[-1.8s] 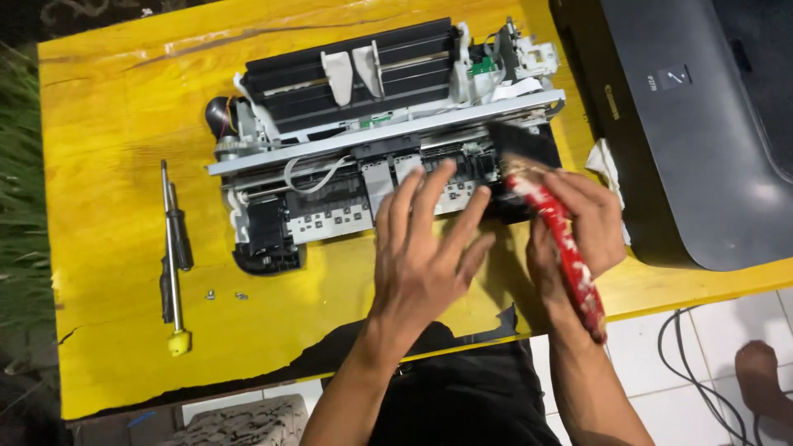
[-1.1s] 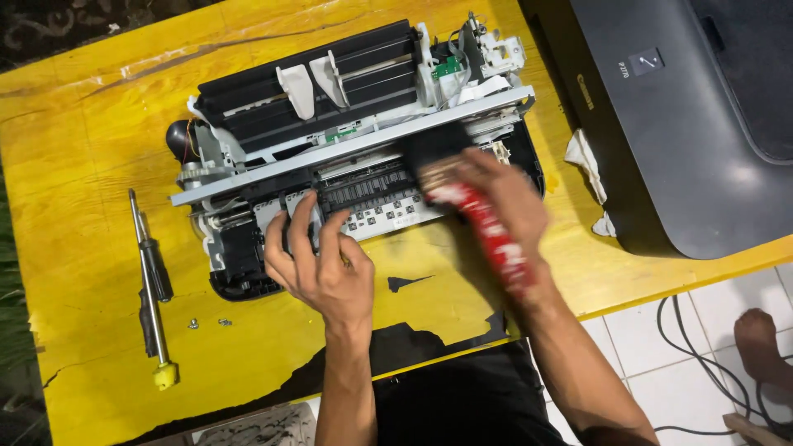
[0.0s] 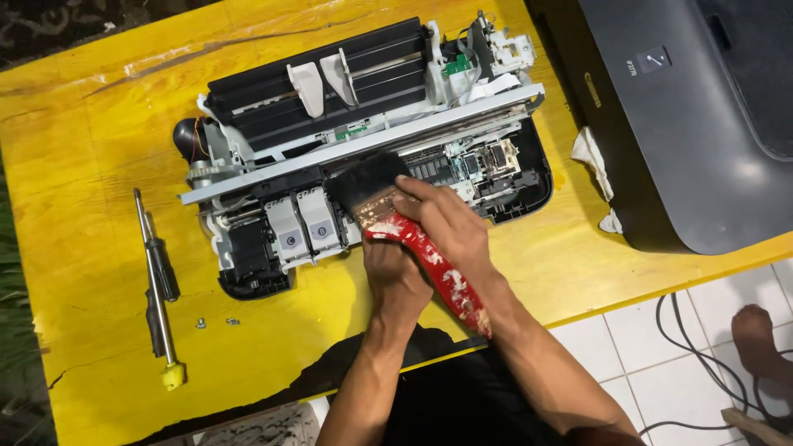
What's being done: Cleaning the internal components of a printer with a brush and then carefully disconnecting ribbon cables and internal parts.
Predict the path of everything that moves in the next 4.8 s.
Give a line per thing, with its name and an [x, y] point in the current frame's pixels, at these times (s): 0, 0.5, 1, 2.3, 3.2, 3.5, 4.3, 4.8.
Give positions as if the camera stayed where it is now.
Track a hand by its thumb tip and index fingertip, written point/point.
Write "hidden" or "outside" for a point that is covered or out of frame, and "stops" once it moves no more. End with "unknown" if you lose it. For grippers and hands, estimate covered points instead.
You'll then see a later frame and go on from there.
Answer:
red-handled paintbrush: [403, 232] [499, 190] [553, 183] [470, 217] [428, 221] [435, 219] [492, 202] [405, 232]
left hand: [434, 237]/[427, 230] [427, 225]/[432, 200] [425, 229]/[430, 203] [425, 229]/[431, 207] [437, 230]/[433, 215] [431, 226]/[433, 224] [421, 232]/[435, 211] [438, 233]/[414, 206]
right hand: [380, 239]/[399, 203] [481, 166]/[494, 162] [539, 158]/[553, 154] [465, 217]/[457, 188] [412, 220]/[406, 195] [426, 220]/[418, 199] [471, 194]/[465, 185] [387, 240]/[383, 240]

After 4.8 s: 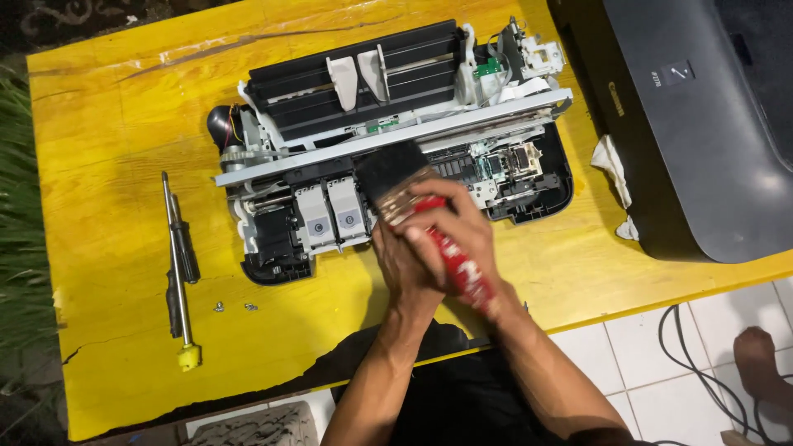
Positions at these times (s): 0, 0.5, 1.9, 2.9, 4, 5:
red-handled paintbrush: [425, 221] [462, 213] [530, 196] [505, 183] [522, 175] [449, 223]
ink cartridge carriage with grey covers: [328, 211] [328, 211] [328, 211] [328, 211] [328, 211] [376, 198]
left hand: [455, 225]/[433, 197] [445, 222]/[443, 224] [432, 226]/[450, 203] [429, 226]/[433, 220] [426, 229]/[434, 218] [422, 229]/[379, 209]
right hand: [408, 227]/[402, 228] [444, 216]/[438, 210] [520, 201]/[527, 172] [475, 177]/[472, 175] [498, 155]/[501, 158] [437, 235]/[445, 216]

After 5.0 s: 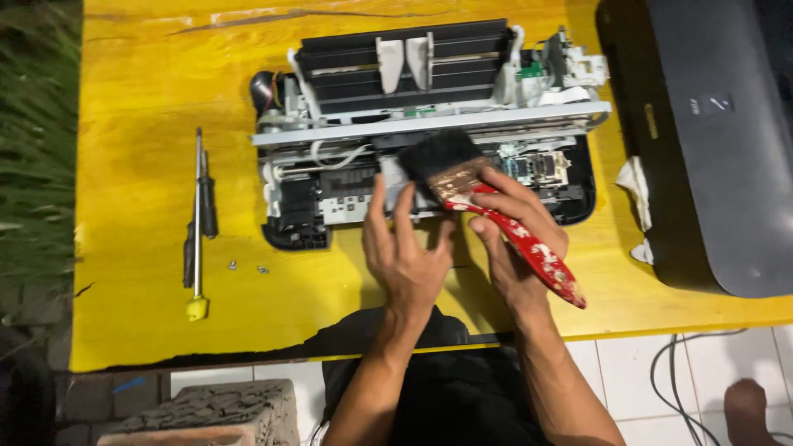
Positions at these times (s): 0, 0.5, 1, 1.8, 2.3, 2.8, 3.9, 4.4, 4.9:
red-handled paintbrush: [481, 206] [483, 216] [357, 241] [355, 229] [355, 222] [293, 236] [358, 237] [301, 239] [373, 224]
ink cartridge carriage with grey covers: [406, 177] [444, 178] [495, 173] stops
white ribbon cable: [330, 165] [330, 165] [330, 165] [330, 165] [330, 165] [330, 165] [394, 168] [421, 161] [421, 162]
left hand: [446, 213]/[410, 186] [487, 236]/[450, 195] [466, 237]/[460, 185] [368, 208]/[369, 194] [408, 211]/[442, 179] [467, 239]/[462, 183] [341, 249]/[375, 191] [438, 188]/[407, 158] [378, 228]/[363, 179]
right hand: [467, 215]/[477, 198] [472, 230]/[474, 209] [344, 261]/[341, 232] [274, 244]/[270, 223] [308, 234]/[308, 218] [273, 253]/[281, 222] [335, 252]/[336, 223] [277, 253]/[277, 224] [355, 233]/[365, 193]

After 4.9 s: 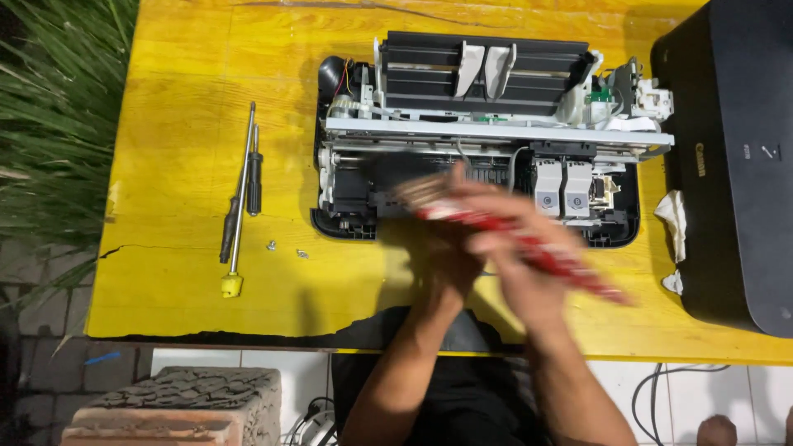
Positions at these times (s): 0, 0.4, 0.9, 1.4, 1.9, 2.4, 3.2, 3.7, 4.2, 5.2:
red-handled paintbrush: [477, 217] [653, 187] [664, 201] [538, 250] [501, 263] [375, 229] [230, 196] [248, 195] [285, 193] [285, 193]
white ribbon cable: [511, 164] [475, 187] [480, 174] [476, 157] [474, 166] [462, 188] [462, 188] [462, 188] [507, 156] [477, 156]
left hand: [449, 223]/[438, 172] [456, 170]/[425, 135] [481, 189]/[470, 183] [464, 157]/[448, 165] [461, 168]/[448, 159] [357, 248]/[372, 231] [229, 215]/[225, 203] [242, 201]/[215, 187] [507, 170]/[502, 145] [450, 156]/[449, 153]
right hand: [457, 223]/[472, 184] [701, 197]/[683, 187] [699, 205]/[679, 195] [527, 260]/[541, 247] [519, 266]/[507, 264] [366, 263]/[365, 240] [390, 252]/[372, 242] [512, 173]/[506, 163] [515, 167]/[506, 144] [509, 155]/[514, 147]

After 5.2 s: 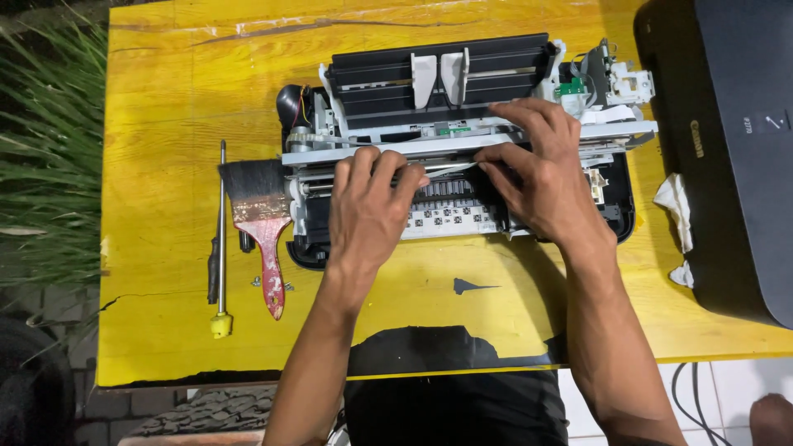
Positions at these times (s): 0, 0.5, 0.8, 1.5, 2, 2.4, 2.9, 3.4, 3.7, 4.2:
white ribbon cable: [449, 171] [420, 173] [420, 175] [418, 173] [421, 170] [411, 167] [416, 167] [424, 170] [430, 173] [421, 164]
left hand: [419, 176]/[416, 174] [392, 180]/[401, 175] [406, 182]/[404, 175] [412, 181]/[409, 176] [409, 172]/[406, 171] [385, 165]/[386, 165] [383, 166]/[387, 165] [427, 204]/[407, 182] [422, 184]/[411, 184] [395, 163]/[387, 166]
right hand: [481, 168]/[484, 159] [435, 176]/[434, 157] [436, 166]/[433, 164] [428, 171]/[432, 169] [431, 168]/[434, 167] [432, 164]/[436, 164] [447, 159]/[447, 161] stops

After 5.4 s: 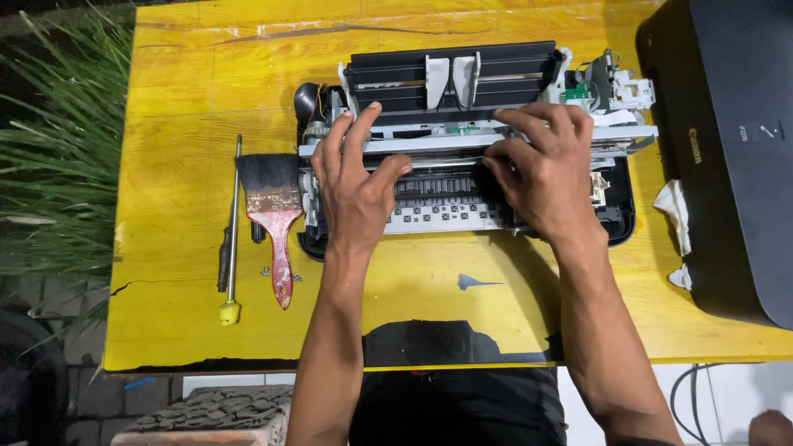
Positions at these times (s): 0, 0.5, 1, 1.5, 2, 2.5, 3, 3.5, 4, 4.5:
white ribbon cable: [445, 164] [476, 161] [467, 162] [450, 163] [440, 162] [418, 166] [435, 164] [461, 160] [445, 165] [438, 165]
left hand: [410, 162]/[405, 164] [476, 175]/[466, 156] [452, 161]/[445, 162] [417, 161]/[407, 164] [401, 161]/[397, 164] [400, 162]/[400, 164] [403, 165]/[403, 161] [469, 194]/[455, 165] [424, 166]/[415, 165] [404, 164]/[399, 166]
right hand: [489, 152]/[493, 153] [486, 151]/[492, 153] [486, 153]/[493, 155] [489, 154]/[493, 156] [487, 156]/[486, 156] [438, 165]/[441, 161] [472, 159]/[476, 157] [473, 156]/[476, 155] [470, 156]/[480, 155] [474, 155]/[483, 155]

